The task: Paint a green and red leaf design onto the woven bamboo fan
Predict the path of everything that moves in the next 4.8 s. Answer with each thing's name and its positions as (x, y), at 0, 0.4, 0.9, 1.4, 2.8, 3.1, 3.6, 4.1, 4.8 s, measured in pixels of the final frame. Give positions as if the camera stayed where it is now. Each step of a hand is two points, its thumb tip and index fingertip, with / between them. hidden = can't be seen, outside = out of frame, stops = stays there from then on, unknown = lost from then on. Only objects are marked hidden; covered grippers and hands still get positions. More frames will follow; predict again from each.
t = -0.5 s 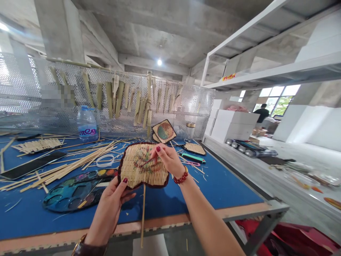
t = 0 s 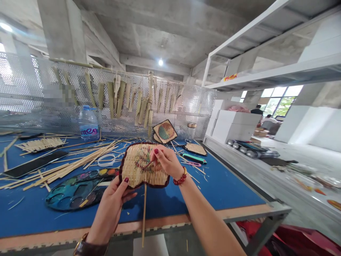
woven bamboo fan with leaf design: (144, 165) (144, 166) (144, 166) (145, 166) (143, 150) (145, 117) (120, 112) (104, 115) (87, 115)
thin red paintbrush: (150, 163) (145, 157) (142, 158) (142, 158) (175, 137) (169, 140) (151, 152) (143, 154) (123, 167)
left hand: (132, 178)/(131, 173) (132, 178)/(132, 171) (131, 178)/(132, 172) (132, 177)/(133, 172) (130, 167)/(129, 163) (134, 133)/(134, 129) (112, 126)/(112, 122) (93, 132)/(93, 127) (75, 135)/(74, 129)
right hand: (156, 150)/(152, 162) (151, 152)/(144, 158) (149, 152)/(143, 160) (149, 152)/(143, 159) (186, 134)/(180, 133) (175, 141)/(173, 137) (152, 154)/(148, 149) (147, 156)/(143, 153) (126, 168)/(121, 164)

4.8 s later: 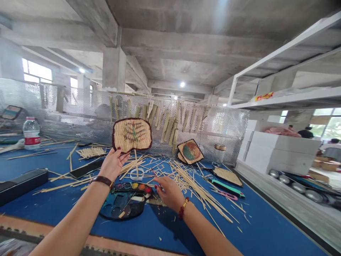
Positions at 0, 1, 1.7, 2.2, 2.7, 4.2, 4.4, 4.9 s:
woven bamboo fan with leaf design: (132, 134) (172, 159) (170, 159) stops
thin red paintbrush: (154, 185) (217, 144) (193, 152) (191, 151) (189, 152) (172, 155) (168, 156) (187, 157)
left hand: (122, 150)/(123, 146) (161, 173)/(160, 167) stops
right hand: (157, 186)/(152, 181) (222, 143)/(210, 144) (202, 153)/(194, 150) (200, 154)/(193, 151) (196, 155)/(189, 151) (176, 160)/(169, 154) (174, 162)/(167, 156) (193, 160)/(185, 157)

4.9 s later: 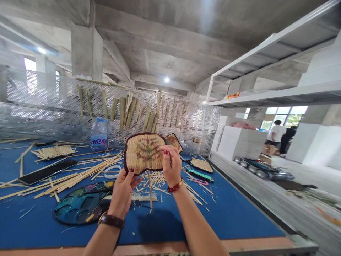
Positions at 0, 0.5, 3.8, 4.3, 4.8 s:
woven bamboo fan with leaf design: (145, 152) (145, 153) (160, 184) (160, 182) (155, 180)
thin red paintbrush: (162, 149) (164, 149) hidden hidden (172, 151)
left hand: (137, 168)/(135, 163) (137, 168)/(134, 165) (143, 197)/(144, 189) (142, 197)/(142, 188) (139, 196)/(139, 188)

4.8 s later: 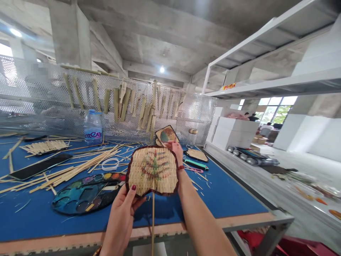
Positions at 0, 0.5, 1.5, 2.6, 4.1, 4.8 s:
woven bamboo fan with leaf design: (153, 170) (145, 168) stops
thin red paintbrush: (169, 142) (169, 148) (161, 151) (157, 155) (159, 160) (165, 159)
left hand: (137, 185)/(137, 179) (132, 183)/(130, 175) stops
right hand: (176, 139)/(171, 143) (176, 143)/(169, 148) (167, 149)/(161, 152) (162, 152)/(156, 155) (168, 150)/(163, 158) (175, 148)/(169, 156)

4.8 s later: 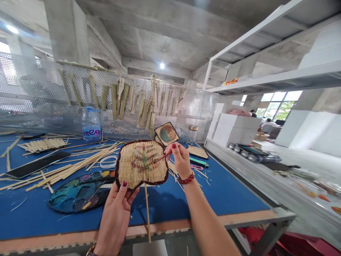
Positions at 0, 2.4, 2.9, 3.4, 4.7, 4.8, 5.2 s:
woven bamboo fan with leaf design: (142, 164) (154, 167) (153, 168) (142, 162) (139, 161) stops
thin red paintbrush: (164, 156) hidden hidden hidden (158, 155) (167, 152) (142, 159)
left hand: (127, 181)/(125, 172) (134, 183)/(134, 175) (134, 184)/(133, 174) (126, 182)/(124, 173) stops

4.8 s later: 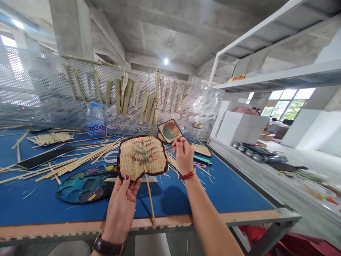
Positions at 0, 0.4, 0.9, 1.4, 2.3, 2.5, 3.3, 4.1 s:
thin red paintbrush: (170, 148) (145, 155) (148, 152) (152, 145) (142, 153) (147, 155) (161, 145) (160, 147)
right hand: (175, 140)/(171, 147) (151, 152)/(146, 156) (152, 150)/(145, 154) (160, 146)/(155, 145) (148, 154)/(141, 155) (152, 151)/(145, 155) (174, 142)/(165, 146) (171, 142)/(165, 146)

